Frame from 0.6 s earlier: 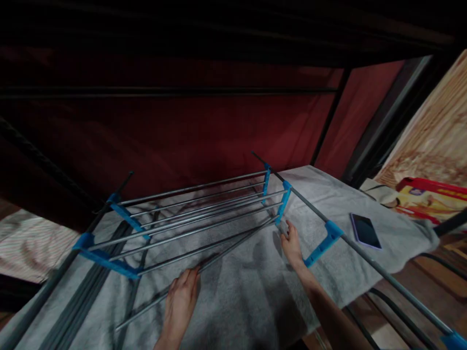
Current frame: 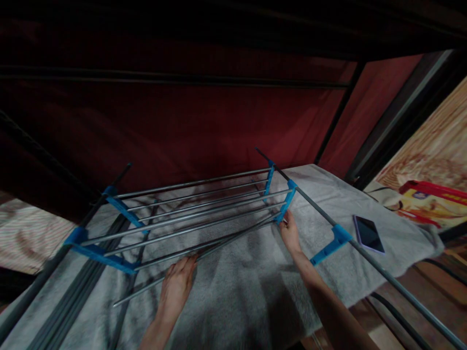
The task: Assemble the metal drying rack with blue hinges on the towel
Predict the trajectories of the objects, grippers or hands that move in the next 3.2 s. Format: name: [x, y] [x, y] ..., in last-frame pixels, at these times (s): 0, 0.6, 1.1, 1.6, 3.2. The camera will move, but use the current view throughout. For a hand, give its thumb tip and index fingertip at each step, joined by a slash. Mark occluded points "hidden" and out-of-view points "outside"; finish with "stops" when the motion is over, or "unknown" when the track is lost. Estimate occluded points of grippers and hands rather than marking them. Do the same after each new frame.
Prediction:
gray metal rod: [210, 252] [209, 243] [209, 241] [207, 245] [203, 245]
left hand: [194, 266]/[199, 256] [190, 254]/[197, 246] [189, 252]/[199, 243] [193, 253]/[202, 243] [94, 267]/[129, 263]
right hand: [281, 223]/[284, 209] [280, 224]/[283, 210] [280, 223]/[283, 211] [277, 231]/[285, 215] [213, 250]/[198, 244]

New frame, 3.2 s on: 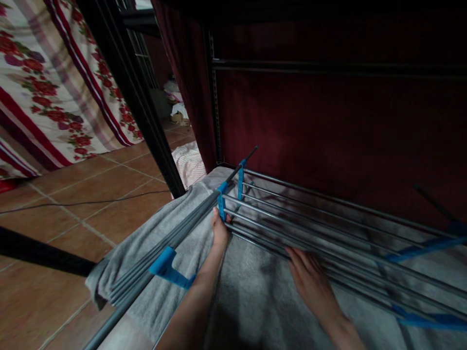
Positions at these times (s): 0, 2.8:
left hand: [213, 208]/[227, 219] [217, 206]/[221, 212]
right hand: [293, 267]/[282, 249] [222, 223]/[224, 221]

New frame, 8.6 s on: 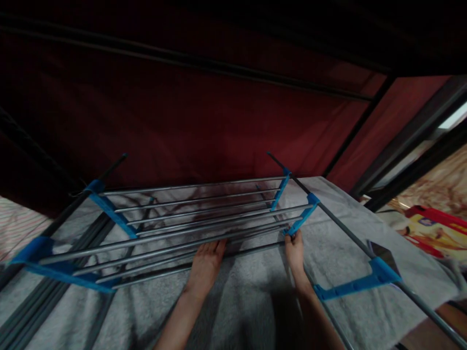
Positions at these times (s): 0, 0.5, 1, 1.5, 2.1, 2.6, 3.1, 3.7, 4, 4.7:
gray metal rod: [217, 250] [219, 247] [218, 248] [218, 249] [217, 250] [218, 250] [213, 249] [213, 255] [210, 257] [215, 256]
left hand: [221, 250]/[226, 240] [223, 251]/[227, 243] [222, 251]/[227, 243] [220, 252]/[226, 242] [220, 252]/[226, 243] [221, 252]/[226, 244] [222, 254]/[227, 245] [226, 257]/[228, 247] [176, 280]/[182, 269] [101, 288]/[99, 277]
right hand: [288, 236]/[290, 228] [290, 230]/[289, 225] [291, 229]/[288, 227] [289, 230]/[287, 228] [290, 231]/[287, 229] [290, 232]/[289, 230] [286, 234]/[288, 233] [254, 247]/[254, 245] [256, 246]/[257, 246] [258, 244]/[258, 245]

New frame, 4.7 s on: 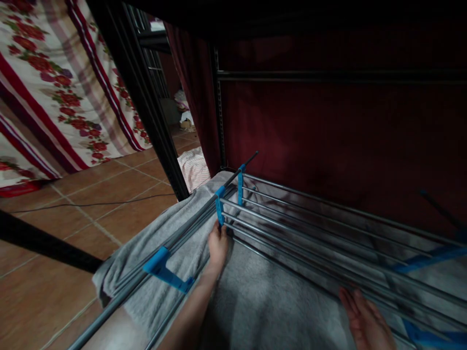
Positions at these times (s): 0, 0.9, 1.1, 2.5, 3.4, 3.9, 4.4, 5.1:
metal rack frame with blue hinges: [306, 233] [306, 234] [307, 234] [304, 235] [297, 227] stops
left hand: [224, 226]/[224, 218] [224, 228]/[224, 218] [225, 227]/[225, 218] [225, 226]/[226, 220] [279, 274]/[285, 264] [285, 264]/[290, 261] stops
right hand: [356, 293]/[353, 293] [353, 295]/[352, 297] [353, 295]/[352, 295] [352, 292]/[351, 292] outside/[429, 346] unknown

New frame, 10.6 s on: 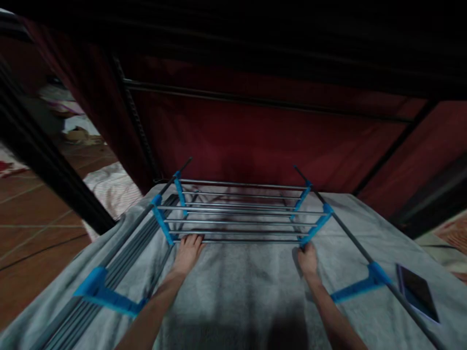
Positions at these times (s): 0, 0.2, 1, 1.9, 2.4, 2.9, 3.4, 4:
left hand: [203, 245]/[205, 239] [205, 255]/[209, 244] [226, 224]/[223, 225] [227, 223]/[224, 225] [199, 250]/[201, 238] [194, 258]/[197, 248] [208, 245]/[209, 240] [207, 243]/[207, 244]

